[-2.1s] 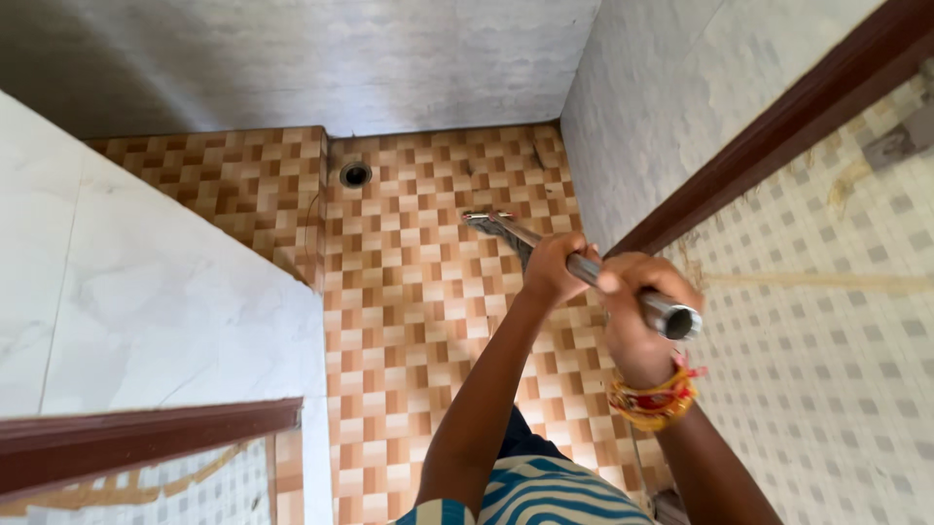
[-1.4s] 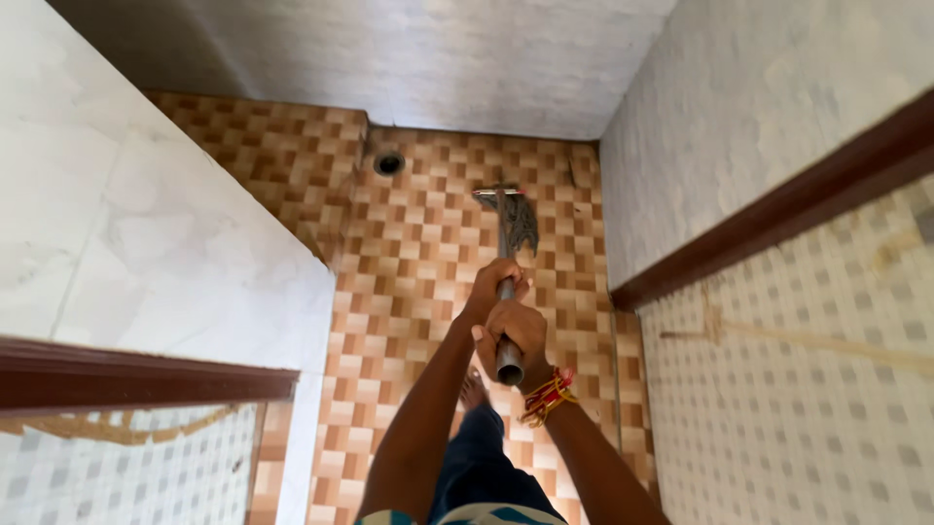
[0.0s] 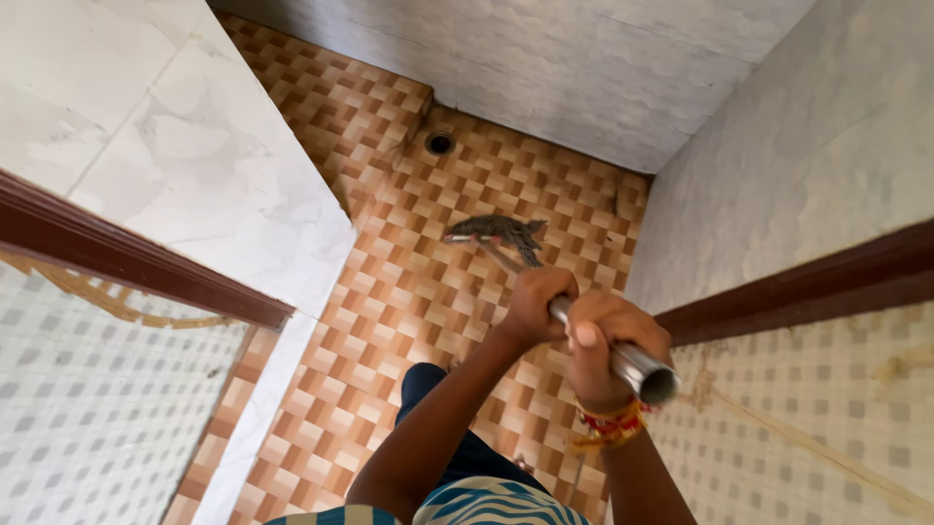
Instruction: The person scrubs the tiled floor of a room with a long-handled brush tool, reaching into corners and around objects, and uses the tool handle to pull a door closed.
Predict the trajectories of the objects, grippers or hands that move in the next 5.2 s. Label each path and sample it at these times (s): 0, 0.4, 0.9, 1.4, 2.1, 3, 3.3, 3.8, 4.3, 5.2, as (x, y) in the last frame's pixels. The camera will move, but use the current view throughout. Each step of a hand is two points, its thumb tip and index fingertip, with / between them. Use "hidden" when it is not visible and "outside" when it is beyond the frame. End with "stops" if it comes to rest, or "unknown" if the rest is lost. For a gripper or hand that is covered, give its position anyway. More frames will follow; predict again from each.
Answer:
string mop with metal handle: (511, 264) (497, 175) (530, 309) (556, 309) (526, 191) (544, 255) (535, 234) (533, 252) (532, 275) (504, 241)
left hand: (590, 308)/(565, 298) (521, 214)/(515, 202) (602, 320)/(586, 311) (642, 339)/(611, 326) (565, 210)/(559, 209) (549, 484)/(541, 480) (561, 477)/(560, 472) (568, 337)/(558, 286) (565, 304)/(561, 306) (532, 291)/(523, 289)
right hand: (586, 324)/(596, 339) (500, 207)/(512, 226) (573, 354)/(589, 371) (643, 366)/(658, 383) (549, 210)/(563, 231) (569, 262)/(572, 283) (577, 240)/(581, 249) (598, 295)/(600, 316) (555, 349)/(565, 369) (512, 311)/(525, 322)

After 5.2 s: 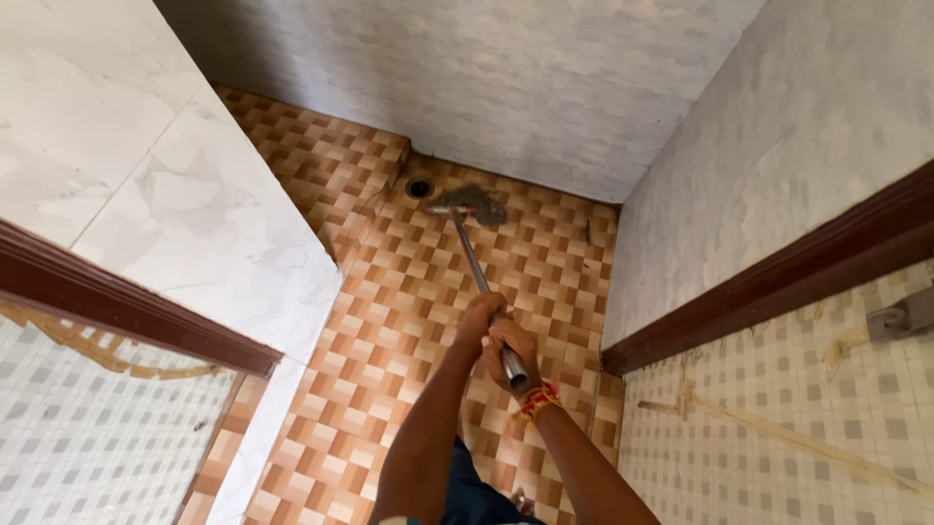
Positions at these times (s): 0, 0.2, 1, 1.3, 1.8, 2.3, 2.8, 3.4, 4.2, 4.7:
string mop with metal handle: (476, 270) (482, 276) (536, 400) (524, 368) (461, 220) (493, 189) (483, 158) (417, 145) (407, 173) (415, 221)
left hand: (507, 317)/(499, 315) (514, 307)/(504, 302) (635, 397)/(618, 375) (623, 394)/(607, 374) (493, 262)/(491, 260) (528, 226)/(517, 231) (529, 209)/(527, 196) (452, 187)/(444, 183) (442, 209)/(432, 210) (448, 258)/(442, 258)
right hand: (486, 332)/(499, 342) (479, 326)/(503, 339) (597, 411)/(617, 426) (587, 411)/(611, 418) (434, 245)/(446, 251) (481, 217)/(485, 221) (488, 166)/(492, 178) (389, 155)/(403, 168) (384, 196)/(398, 211) (392, 264)/(408, 277)

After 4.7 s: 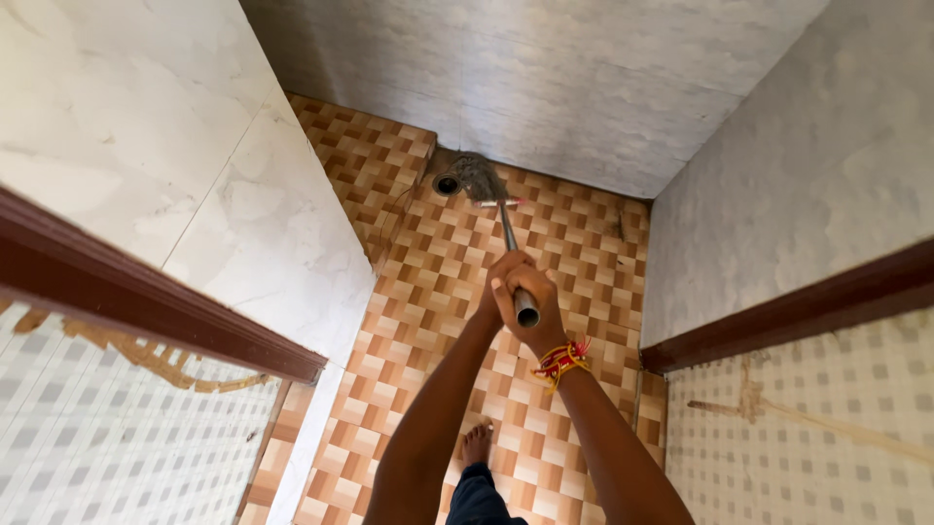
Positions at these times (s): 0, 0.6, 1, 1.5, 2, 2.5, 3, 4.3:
string mop with metal handle: (509, 235) outside outside outside outside (726, 358) (723, 226) (756, 141)
left hand: (536, 271)/(529, 271) outside outside outside outside (726, 413)/(723, 411) (733, 286)/(722, 283) (803, 184)/(793, 178)
right hand: (497, 282)/(513, 296) outside outside outside outside (737, 441)/(748, 459) (739, 267)/(740, 279) (825, 134)/(824, 150)

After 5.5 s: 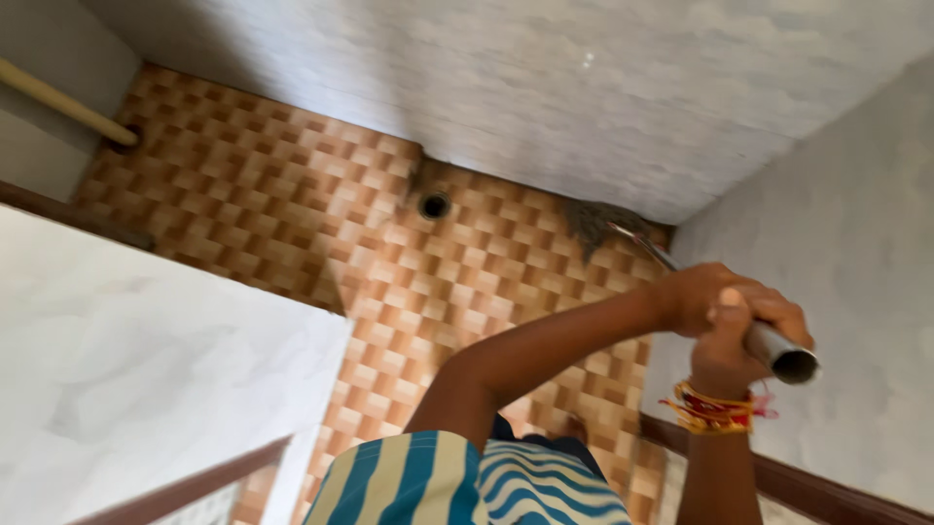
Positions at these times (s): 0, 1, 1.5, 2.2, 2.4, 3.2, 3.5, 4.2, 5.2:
string mop with metal handle: (664, 260) (425, 188) (415, 187) (415, 219) (418, 260) outside outside outside outside
left hand: (745, 332)/(772, 311) (524, 217)/(530, 192) (514, 220)/(508, 204) (508, 254)/(507, 239) (504, 287)/(499, 274) outside outside outside outside
right hand: (738, 293)/(744, 310) (453, 181)/(461, 199) (435, 189)/(444, 210) (432, 239)/(443, 259) (429, 281)/(445, 300) outside outside outside outside

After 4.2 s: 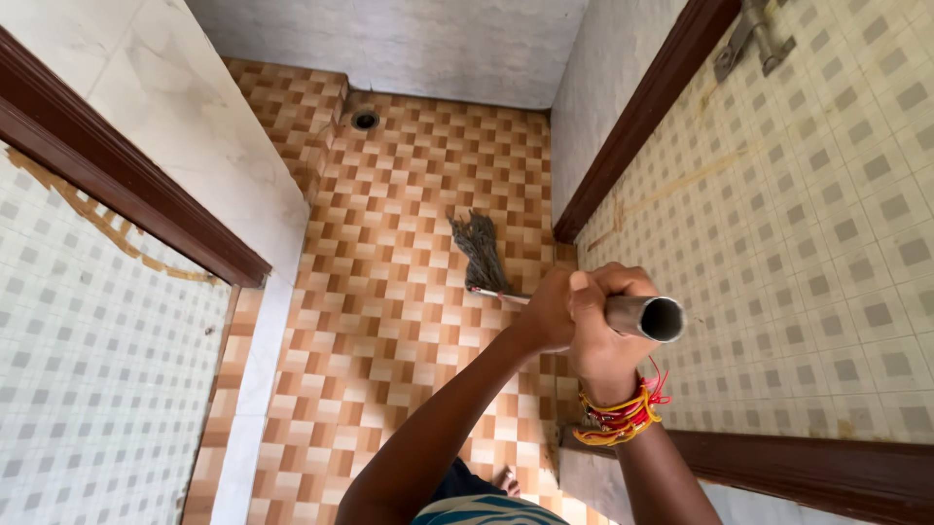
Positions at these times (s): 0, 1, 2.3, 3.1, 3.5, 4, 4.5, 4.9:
string mop with metal handle: (520, 299) (547, 117) outside outside outside outside (450, 34) (477, 83)
left hand: (612, 308)/(603, 300) (593, 163)/(584, 161) (585, 38)/(582, 33) outside outside (448, 13)/(443, 8) (502, 70)/(496, 66) (537, 107)/(532, 100)
right hand: (578, 273)/(593, 289) (575, 123)/(578, 138) outside outside outside outside (474, 22)/(480, 32) (508, 68)/(518, 77)

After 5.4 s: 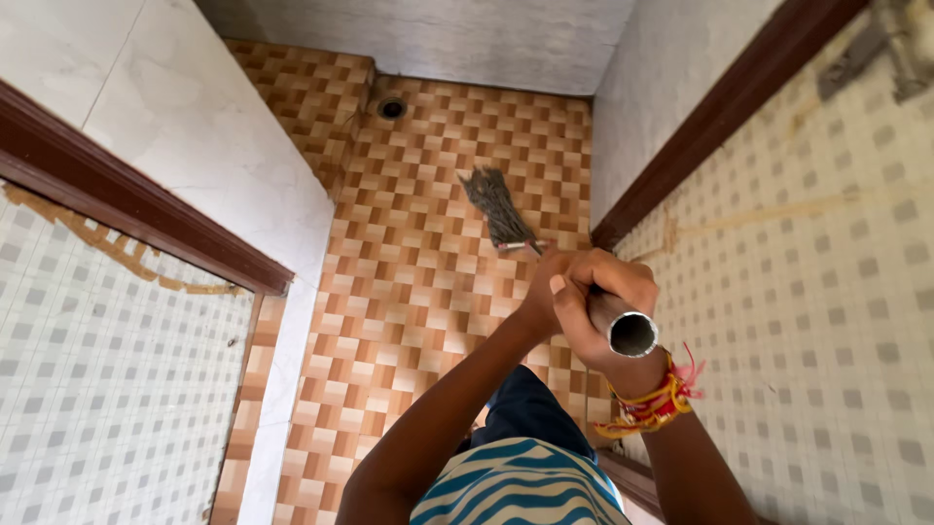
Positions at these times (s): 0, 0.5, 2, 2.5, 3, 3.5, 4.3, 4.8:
string mop with metal handle: (537, 251) (591, 239) outside outside outside outside (484, 89) (503, 233)
left hand: (606, 286)/(594, 282) (633, 303)/(624, 293) (645, 7)/outside outside outside outside (558, 108)/(553, 98) (599, 244)/(595, 225)
right hand: (560, 278)/(579, 293) (595, 283)/(609, 303) outside outside outside outside (521, 71)/(533, 80) (560, 226)/(572, 239)

